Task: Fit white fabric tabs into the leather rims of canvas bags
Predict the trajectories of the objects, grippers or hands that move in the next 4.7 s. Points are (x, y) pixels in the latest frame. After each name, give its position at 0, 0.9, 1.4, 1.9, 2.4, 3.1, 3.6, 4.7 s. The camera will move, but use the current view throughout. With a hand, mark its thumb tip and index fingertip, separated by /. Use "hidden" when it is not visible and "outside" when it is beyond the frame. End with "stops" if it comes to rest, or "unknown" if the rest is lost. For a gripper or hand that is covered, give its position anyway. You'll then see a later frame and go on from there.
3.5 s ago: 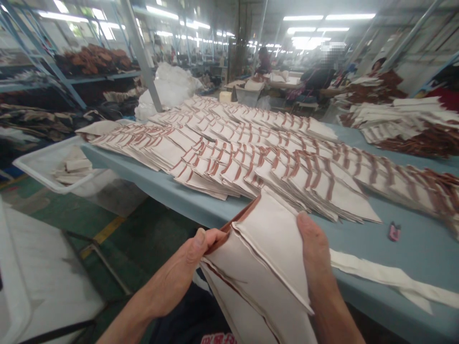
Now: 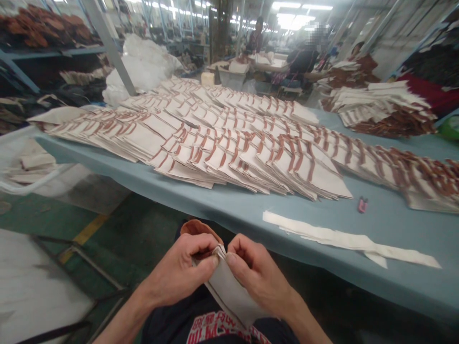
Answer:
left hand: (217, 258)/(216, 271) (227, 256)/(223, 269) (227, 254)/(224, 268) (227, 252)/(223, 265) (227, 251)/(223, 265) (227, 250)/(224, 264) (229, 250)/(224, 264) (227, 252)/(222, 269)

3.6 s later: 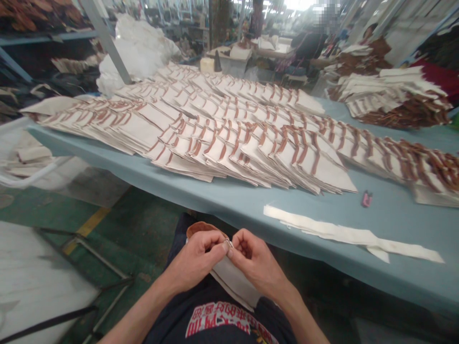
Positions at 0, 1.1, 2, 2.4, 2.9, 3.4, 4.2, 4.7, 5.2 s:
canvas bag with brown leather rim: (226, 270) (229, 272) (230, 269) (230, 266) (234, 265) (237, 270) (235, 275) stops
left hand: (228, 245)/(223, 260) (225, 248)/(220, 265) (228, 248)/(226, 261) (228, 246)/(222, 258) (230, 246)/(228, 259) (231, 254)/(231, 269) (231, 252)/(230, 270) (229, 255)/(230, 267) (227, 255)/(229, 266)
right hand: (223, 247)/(234, 253) (226, 251)/(234, 256) (227, 252)/(235, 255) (227, 248)/(234, 255) (232, 247)/(238, 253) (236, 249)/(240, 259) (224, 251)/(236, 259) (224, 245)/(234, 257) (222, 246)/(235, 255)

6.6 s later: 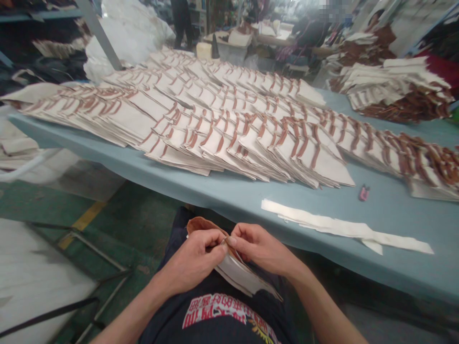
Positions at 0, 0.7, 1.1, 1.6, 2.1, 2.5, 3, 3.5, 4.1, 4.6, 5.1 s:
right hand: (225, 238)/(235, 249) (226, 241)/(237, 251) (227, 240)/(237, 252) (230, 238)/(237, 251) (231, 239)/(238, 252) (230, 239)/(238, 253) (230, 239)/(239, 252) (232, 238)/(239, 252) (230, 236)/(237, 250) (233, 236)/(238, 250) (235, 238)/(241, 253)

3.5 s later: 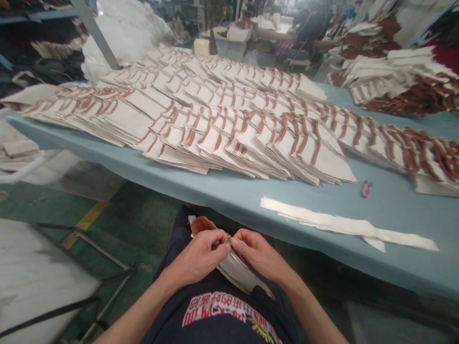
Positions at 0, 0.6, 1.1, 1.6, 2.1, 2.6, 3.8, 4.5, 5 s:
canvas bag with brown leather rim: (231, 263) (231, 260) (232, 259) (234, 263) (234, 271) (223, 258) (209, 253) (218, 249) (229, 250)
left hand: (231, 244)/(224, 255) (230, 241)/(222, 252) (232, 242)/(224, 253) (232, 246)/(230, 263) (231, 242)/(223, 261) (225, 234)/(223, 251) (222, 236)/(213, 259) (230, 224)/(221, 246) (232, 233)/(223, 255)
right hand: (229, 238)/(238, 251) (228, 235)/(236, 249) (231, 235)/(237, 249) (232, 238)/(240, 253) (221, 238)/(234, 252) (226, 237)/(233, 250) (227, 262)/(226, 271) (236, 234)/(231, 244) (268, 210)/(269, 212)

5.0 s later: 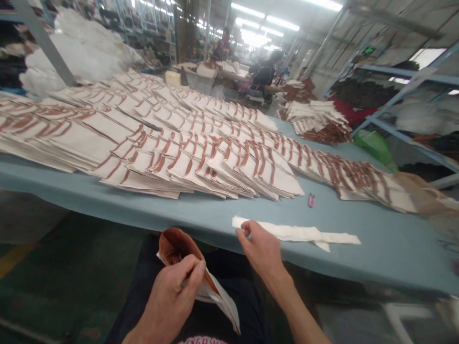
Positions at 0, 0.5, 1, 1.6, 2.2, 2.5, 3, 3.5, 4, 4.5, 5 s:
canvas bag with brown leather rim: (202, 282) (216, 285) (222, 271) (229, 269) (226, 267) (225, 267) (230, 274) (183, 289) (183, 300) (205, 303) (211, 303)
white fabric strip: (283, 230) (291, 230) (301, 228) (305, 226) (306, 227) (344, 231) (311, 210) (224, 225) (216, 234) (237, 239) (242, 241)
left hand: (204, 262)/(196, 290) (220, 244)/(214, 263) (241, 230)/(244, 226) (243, 229)/(243, 221) (245, 231)/(245, 221) (247, 232)/(246, 221) (239, 228)/(239, 222) (203, 241)/(200, 257) (205, 240)/(215, 247) (233, 254)/(234, 246) (220, 261)/(211, 276)
right hand: (239, 230)/(241, 232) (246, 217)/(246, 225) (264, 210)/(263, 221) (277, 212)/(277, 222) (330, 200)/(323, 200) (390, 210)/(385, 210) (329, 182)/(307, 198) (225, 203)/(214, 203) (225, 207)/(205, 219) (240, 207)/(218, 220) (243, 209)/(226, 224)

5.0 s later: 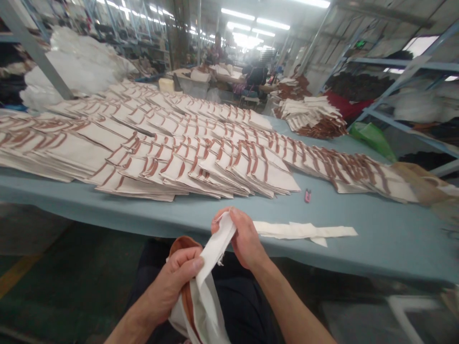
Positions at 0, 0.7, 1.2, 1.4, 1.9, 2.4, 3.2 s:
canvas bag with brown leather rim: (199, 301) (194, 302) (192, 292) (203, 294) (187, 295) (168, 260) (180, 260)
white fabric strip: (221, 237) (215, 237) (210, 239) (208, 242) (211, 224) (208, 207) (207, 208)
left hand: (207, 259)/(202, 275) (210, 256)/(194, 277) (212, 240)/(210, 246) (205, 234)/(204, 247) (179, 234)/(176, 250) (166, 212)/(163, 221) (189, 222)/(191, 215)
right hand: (228, 207)/(213, 223) (221, 212)/(207, 231) (210, 222)/(198, 238) (219, 217)/(202, 229) (237, 196)/(232, 200) (251, 185)/(250, 184) (247, 185)/(248, 184)

